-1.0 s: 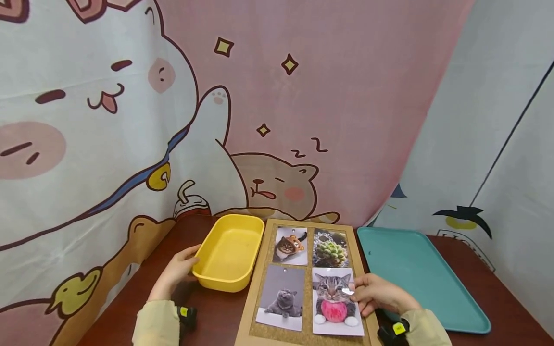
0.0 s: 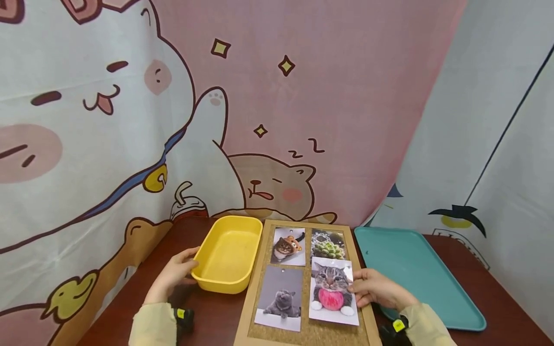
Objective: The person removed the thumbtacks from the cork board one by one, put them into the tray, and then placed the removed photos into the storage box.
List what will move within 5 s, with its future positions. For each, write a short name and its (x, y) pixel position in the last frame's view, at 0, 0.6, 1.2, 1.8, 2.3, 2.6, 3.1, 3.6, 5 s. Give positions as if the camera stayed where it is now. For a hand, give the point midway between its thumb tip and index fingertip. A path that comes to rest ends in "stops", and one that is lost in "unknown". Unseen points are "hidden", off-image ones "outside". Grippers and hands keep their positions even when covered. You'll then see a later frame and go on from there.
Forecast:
photo of tabby cat with pink ball: (333, 290) (315, 272) (293, 260) (272, 257) (258, 249) (254, 244) (247, 240) (237, 245) (228, 256)
right hand: (354, 289) (340, 270) (317, 259) (295, 255) (279, 246) (275, 241) (268, 236) (257, 238) (244, 246)

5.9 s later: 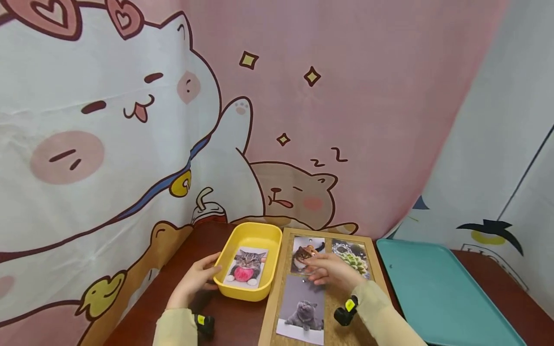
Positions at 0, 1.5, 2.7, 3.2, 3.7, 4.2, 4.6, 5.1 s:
left hand: (227, 262) (305, 270) (327, 330) (326, 331) (327, 331) (320, 335) stops
right hand: (311, 264) (323, 270) (309, 279) stops

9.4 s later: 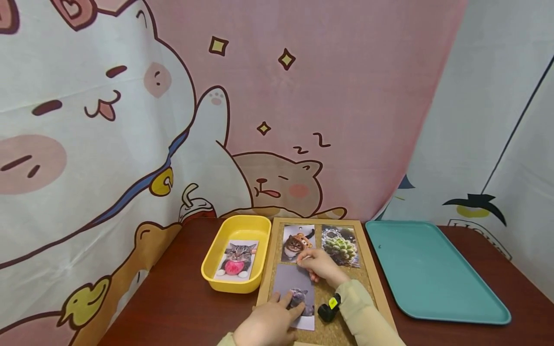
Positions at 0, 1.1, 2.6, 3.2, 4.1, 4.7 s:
small metal thumbtack: (299, 263) (299, 255) (315, 245) (352, 233) (385, 244) (384, 248)
right hand: (303, 263) (304, 256) (321, 245) (357, 233) (392, 242) (392, 247)

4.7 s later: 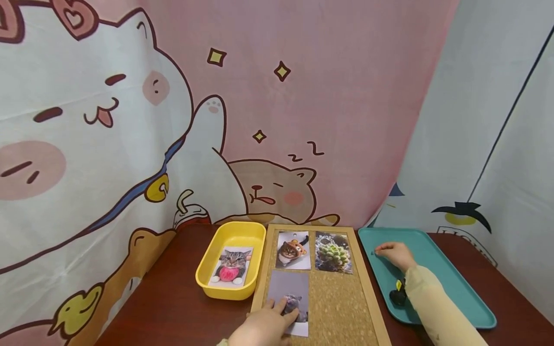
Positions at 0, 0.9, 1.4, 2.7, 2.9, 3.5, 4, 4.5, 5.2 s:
right hand: (383, 252) (379, 242) (348, 246) (322, 269) (321, 267) (309, 289) (307, 301) stops

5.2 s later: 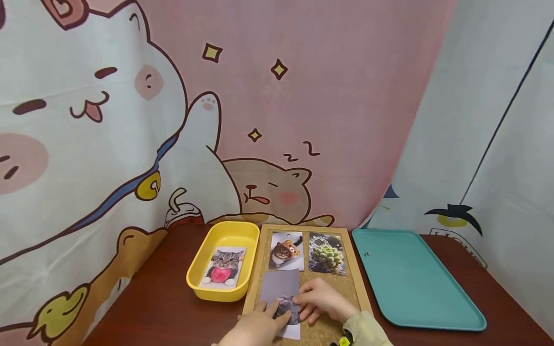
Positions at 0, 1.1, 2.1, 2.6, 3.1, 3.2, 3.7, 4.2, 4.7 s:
left hand: (294, 334) (291, 330) (197, 252) (199, 264) stops

